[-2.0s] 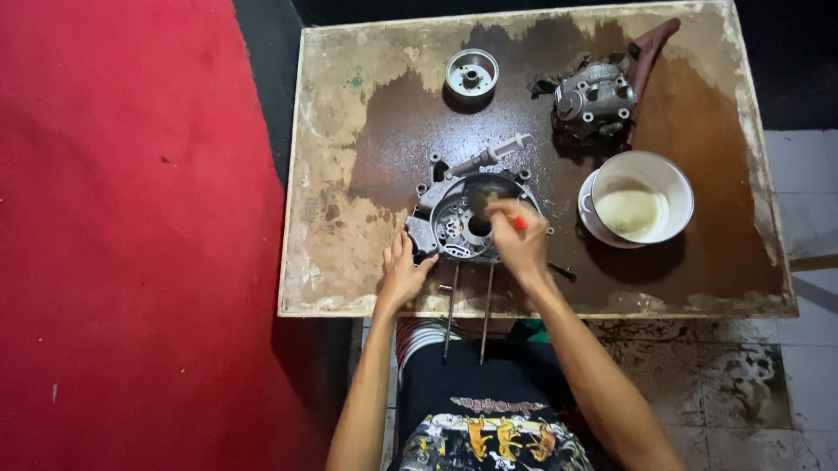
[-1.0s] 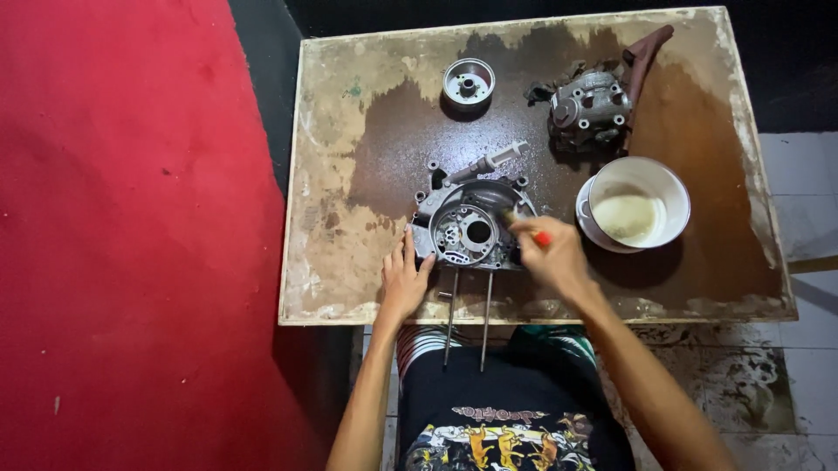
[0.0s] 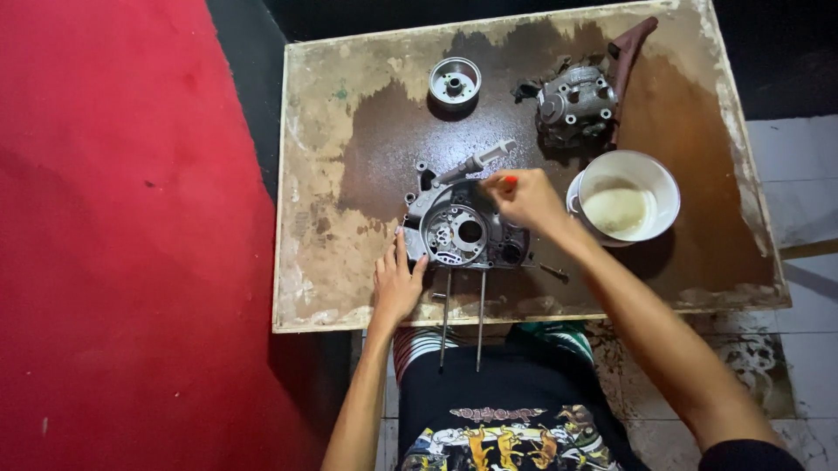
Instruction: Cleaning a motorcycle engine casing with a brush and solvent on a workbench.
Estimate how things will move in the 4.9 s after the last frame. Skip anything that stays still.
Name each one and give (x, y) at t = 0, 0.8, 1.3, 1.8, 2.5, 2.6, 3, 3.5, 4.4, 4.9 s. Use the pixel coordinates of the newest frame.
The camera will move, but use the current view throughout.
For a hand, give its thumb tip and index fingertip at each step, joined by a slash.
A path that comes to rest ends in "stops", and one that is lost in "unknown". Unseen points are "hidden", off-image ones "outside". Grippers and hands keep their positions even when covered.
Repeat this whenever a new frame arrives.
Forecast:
paintbrush with yellow handle and red tip: (495, 187) (504, 235) (483, 200) (479, 221) (477, 230) (449, 257) (458, 257) (489, 223) (460, 250) (482, 227)
right hand: (493, 192)/(482, 190) (501, 242)/(492, 232) (495, 214)/(476, 211) (468, 230)/(462, 226) (470, 238)/(464, 233) (454, 260)/(448, 252) (460, 253)/(452, 245) (479, 229)/(476, 222) (458, 248)/(453, 243) (477, 234)/(469, 231)

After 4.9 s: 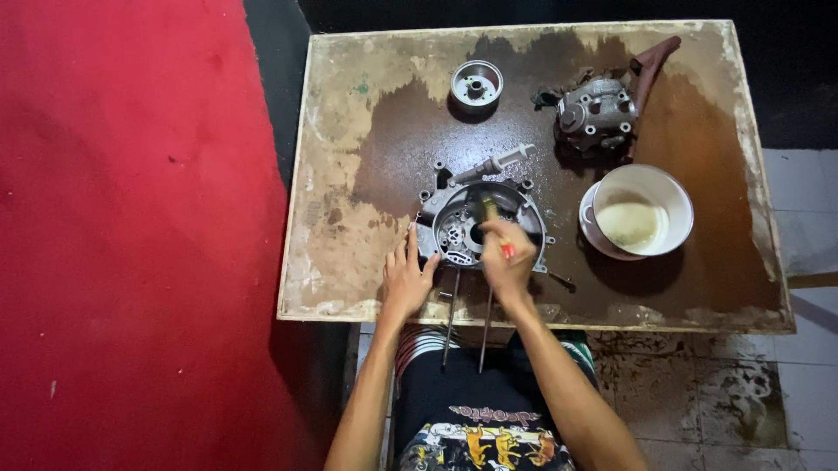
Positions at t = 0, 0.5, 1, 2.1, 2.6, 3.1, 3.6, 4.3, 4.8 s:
paintbrush with yellow handle and red tip: (498, 226) (458, 260) (501, 220) (508, 211) (483, 229) (509, 213) (472, 252) (506, 224) (459, 257)
right hand: (492, 233)/(483, 230) (461, 261)/(456, 257) (492, 229)/(483, 223) (497, 219)/(490, 212) (485, 229)/(480, 223) (503, 216)/(498, 209) (474, 247)/(470, 245) (499, 225)/(495, 220) (463, 253)/(454, 248)

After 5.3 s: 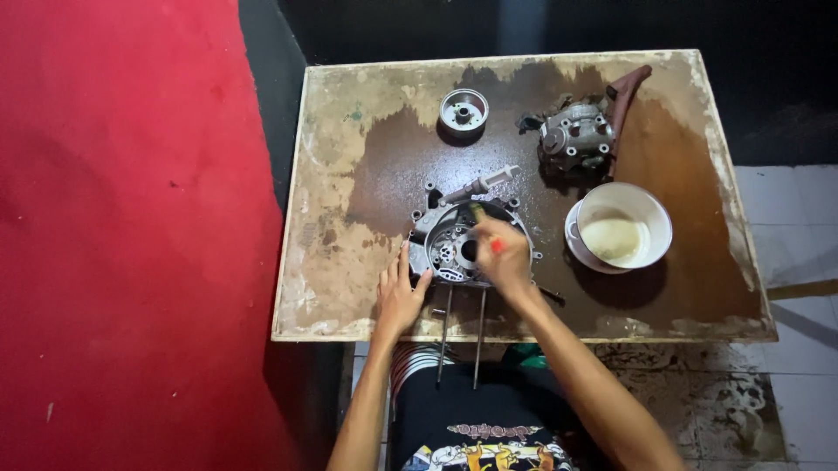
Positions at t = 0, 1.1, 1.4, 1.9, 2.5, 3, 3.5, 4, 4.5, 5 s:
paintbrush with yellow handle and red tip: (486, 226) (504, 217) (506, 216) (506, 257) (489, 274) (512, 262) (543, 256) (494, 266) (516, 261) (497, 222)
right hand: (481, 241)/(469, 235) (512, 237)/(491, 226) (512, 235)/(499, 230) (504, 264)/(492, 259) (499, 283)/(487, 267) (506, 265)/(498, 255) (535, 254)/(535, 243) (494, 272)/(491, 261) (508, 265)/(501, 253) (493, 232)/(484, 224)

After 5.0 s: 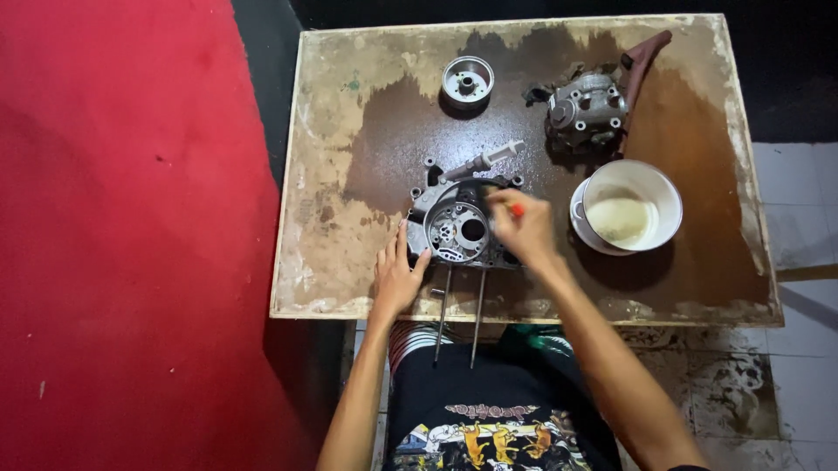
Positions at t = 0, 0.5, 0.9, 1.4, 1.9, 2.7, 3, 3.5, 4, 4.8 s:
paintbrush with yellow handle and red tip: (500, 201) (467, 234) (472, 234) (489, 226) (469, 245) (489, 228) (488, 234) (459, 256) (482, 230) (480, 239)
right hand: (497, 212)/(487, 204) (464, 232)/(457, 226) (474, 234)/(468, 229) (484, 226)/(478, 219) (466, 247)/(458, 242) (486, 231)/(479, 228) (484, 236)/(476, 228) (459, 262)/(451, 253) (481, 235)/(473, 227) (476, 242)/(468, 236)

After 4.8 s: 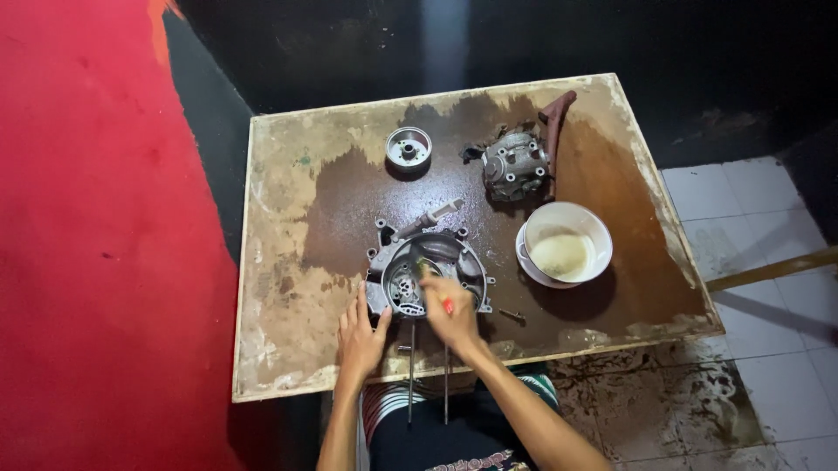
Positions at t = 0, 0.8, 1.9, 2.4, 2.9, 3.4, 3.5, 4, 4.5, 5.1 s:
paintbrush with yellow handle and red tip: (433, 285) (431, 288) (472, 267) (463, 269) (473, 259) (439, 288) (450, 276) (446, 269) (426, 290) (445, 265)
silver engine casing with two long studs: (426, 275) (426, 275) (426, 272) (441, 264) stops
left hand: (390, 311)/(360, 283) (387, 309)/(356, 280) (395, 309)/(361, 280) (418, 301)/(379, 275) (414, 297)/(380, 273) (417, 299)/(380, 271) (424, 305)/(382, 270) stops
right hand: (430, 289)/(422, 284) (430, 295)/(420, 293) (469, 266)/(463, 259) (459, 270)/(453, 266) (470, 258)/(466, 252) (434, 287)/(427, 284) (447, 275)/(441, 271) (442, 275)/(433, 270) (429, 296)/(417, 294) (448, 270)/(436, 267)

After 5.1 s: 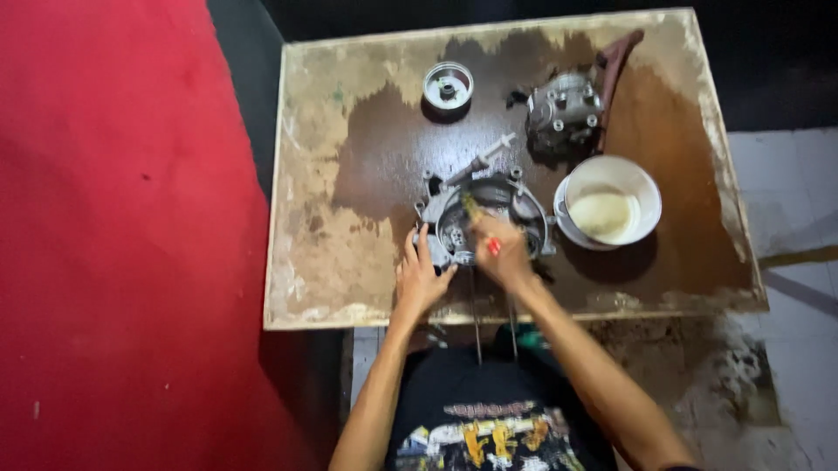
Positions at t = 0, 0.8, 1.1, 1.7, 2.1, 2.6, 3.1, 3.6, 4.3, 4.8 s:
paintbrush with yellow handle and red tip: (481, 225) (469, 245) (462, 247) (498, 221) (496, 223) (465, 253) (475, 248) (484, 236) (490, 234) (465, 264)
left hand: (454, 267)/(421, 223) (455, 274)/(421, 229) (454, 275)/(420, 229) (454, 276)/(420, 232) (453, 279)/(419, 234) (454, 278)/(423, 232) (456, 279)/(421, 234) (451, 282)/(423, 236) stops
right hand: (483, 231)/(472, 227) (473, 259)/(461, 250) (471, 253)/(460, 249) (496, 225)/(487, 221) (493, 227)/(485, 222) (463, 262)/(453, 258) (474, 254)/(462, 251) (486, 243)/(477, 236) (488, 241)/(480, 236) (468, 274)/(456, 269)

